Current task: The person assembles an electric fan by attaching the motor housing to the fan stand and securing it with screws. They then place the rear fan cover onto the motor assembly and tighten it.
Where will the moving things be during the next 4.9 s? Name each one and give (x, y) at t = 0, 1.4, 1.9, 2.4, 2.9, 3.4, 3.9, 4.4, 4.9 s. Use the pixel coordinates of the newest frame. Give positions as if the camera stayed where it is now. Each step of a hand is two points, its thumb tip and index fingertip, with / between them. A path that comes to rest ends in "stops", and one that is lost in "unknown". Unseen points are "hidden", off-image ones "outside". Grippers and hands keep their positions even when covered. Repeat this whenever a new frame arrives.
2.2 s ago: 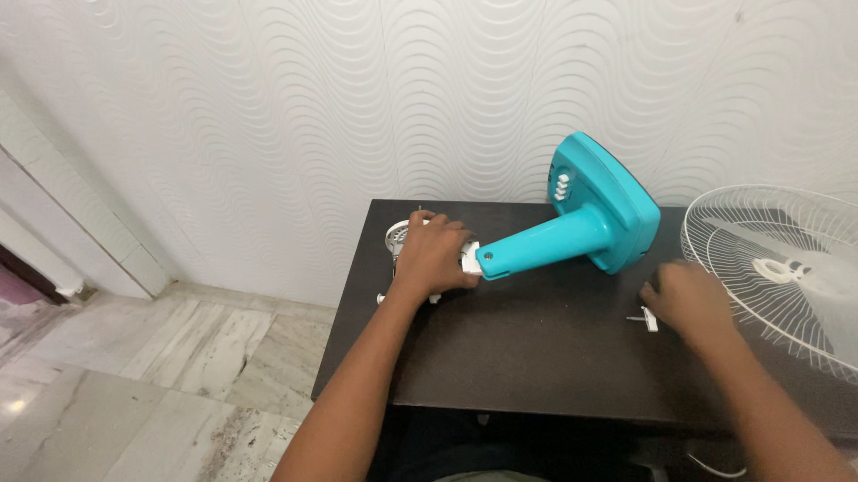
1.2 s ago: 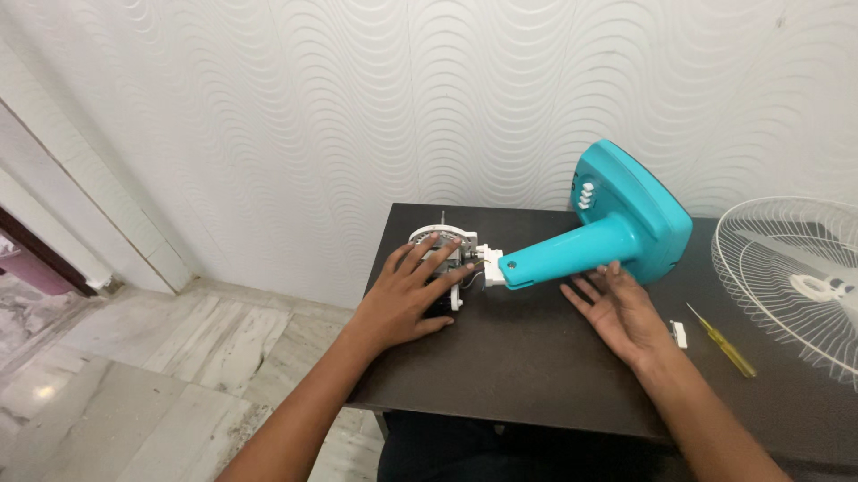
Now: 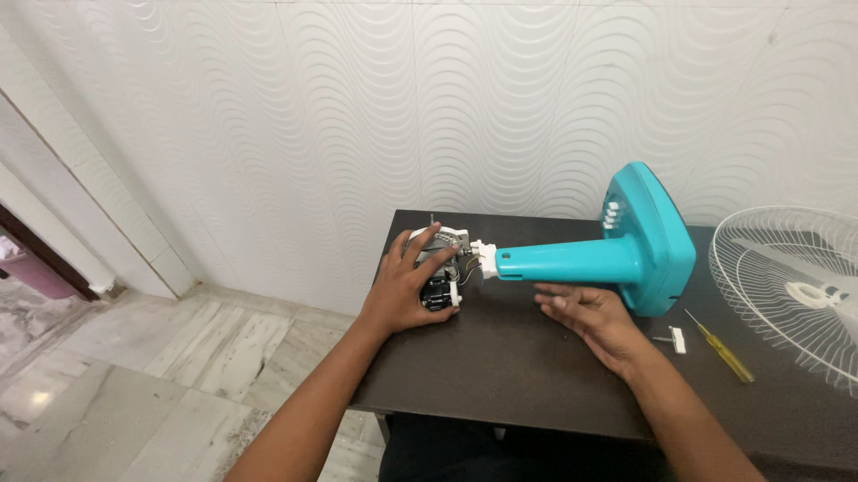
teal fan stand: (619, 258) (618, 218) (628, 221) (628, 220) (625, 223) (625, 221) stops
fan motor assembly: (441, 268) (445, 259) (452, 258) (451, 287) (455, 299) stops
left hand: (451, 313)/(458, 251) (448, 281)/(454, 240) (451, 286)/(457, 238) (515, 262)/(508, 228) (519, 258)/(497, 246) (520, 259)/(504, 245) stops
right hand: (558, 296)/(566, 307) (571, 224)/(559, 228) (563, 219)/(562, 229) (564, 220)/(559, 229) (564, 227)/(560, 235) (567, 231)/(558, 240) (563, 286)/(552, 265) (547, 297)/(549, 293) (531, 279)/(530, 272)

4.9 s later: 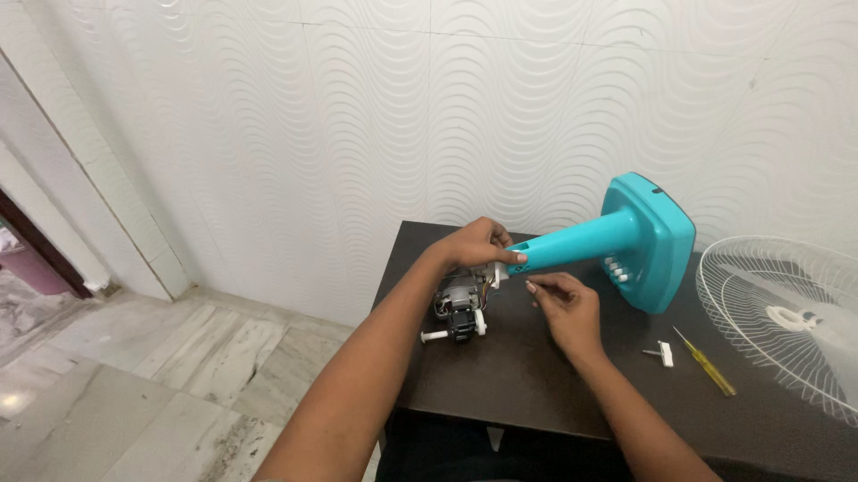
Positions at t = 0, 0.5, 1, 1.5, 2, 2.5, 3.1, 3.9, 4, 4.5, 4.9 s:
right hand: (532, 288)/(531, 282) (521, 273)/(524, 270) (518, 278)/(524, 268) (518, 279)/(523, 271) (518, 283)/(522, 269) (517, 285)/(526, 274) stops

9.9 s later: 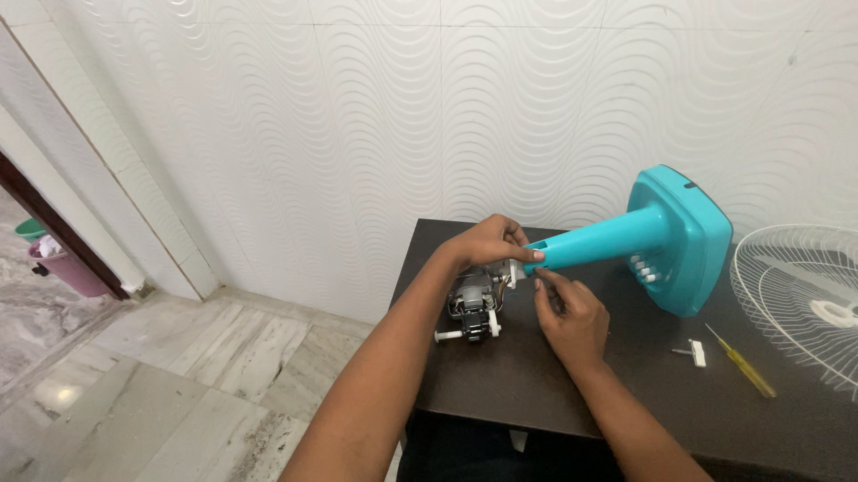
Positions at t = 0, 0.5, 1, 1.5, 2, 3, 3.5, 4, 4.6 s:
right hand: (538, 286)/(541, 270) (535, 288)/(539, 276) (536, 286)/(540, 269) (536, 289)/(542, 274) (535, 289)/(540, 268) (538, 288)/(544, 269) (539, 287)/(544, 270) (540, 290)/(543, 278) (724, 371)/(744, 359)

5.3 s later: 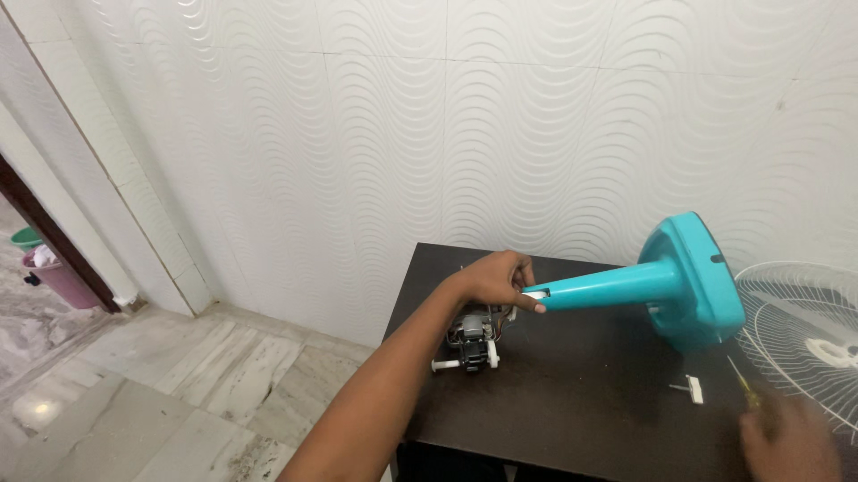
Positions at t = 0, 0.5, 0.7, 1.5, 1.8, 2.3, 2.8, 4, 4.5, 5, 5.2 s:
teal fan stand: (657, 281) (643, 288) (644, 298) stops
fan motor assembly: (473, 333) (470, 325) (468, 325) (465, 316) (469, 327) stops
yellow screwdriver: (751, 395) (766, 327) (675, 296) (550, 274) (545, 275) (540, 269) (539, 276) (546, 282) (550, 274) stops
left hand: (536, 316)/(525, 290) (542, 331)/(530, 293) (539, 333)/(531, 291) (545, 336)/(527, 298) (562, 314)/(544, 273) (549, 279)/(552, 266) (545, 280)/(549, 265) (550, 293)/(551, 279) (554, 291)/(553, 270) stops
right hand: (751, 415)/(766, 387) (766, 360)/(795, 331) (689, 309)/(721, 283) (551, 272)/(552, 242) (550, 259)/(549, 239) (548, 258)/(540, 245) (535, 256)/(555, 251) (541, 266)/(566, 261) (545, 263)/(575, 262) (550, 258)/(580, 258) (551, 261)/(555, 245)

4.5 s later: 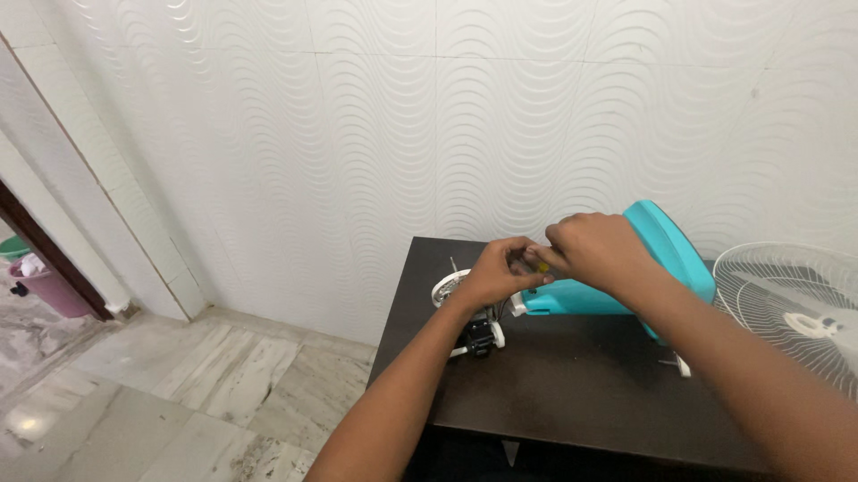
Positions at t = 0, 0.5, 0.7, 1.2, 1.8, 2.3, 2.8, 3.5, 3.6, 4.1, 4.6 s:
teal fan stand: (638, 281) (638, 281) (638, 281) (638, 281) (638, 281) (638, 281) (638, 281) (629, 280) (626, 269) (626, 252) (629, 255)
yellow screwdriver: (543, 266) (544, 267) (543, 265) (539, 267) (542, 266) (540, 273) (573, 274) (658, 399) (650, 395) (570, 337) (564, 324)
left hand: (545, 284)/(544, 263) (547, 290)/(542, 262) (546, 284)/(546, 258) (549, 285)/(546, 259) (547, 285)/(547, 257) (548, 294)/(548, 265) (550, 313)/(556, 260) (550, 314)/(548, 271) (551, 308)/(545, 269) (542, 282)/(529, 271) (543, 284)/(530, 278)
right hand: (537, 257)/(565, 254) (541, 251)/(570, 251) (543, 254)/(546, 239) (535, 260)/(550, 247) (544, 257)/(554, 243) (530, 257)/(569, 261) (580, 276)/(593, 263) (670, 424)/(670, 397) (657, 419)/(657, 389) (583, 344)/(568, 332) (566, 329)/(559, 319)

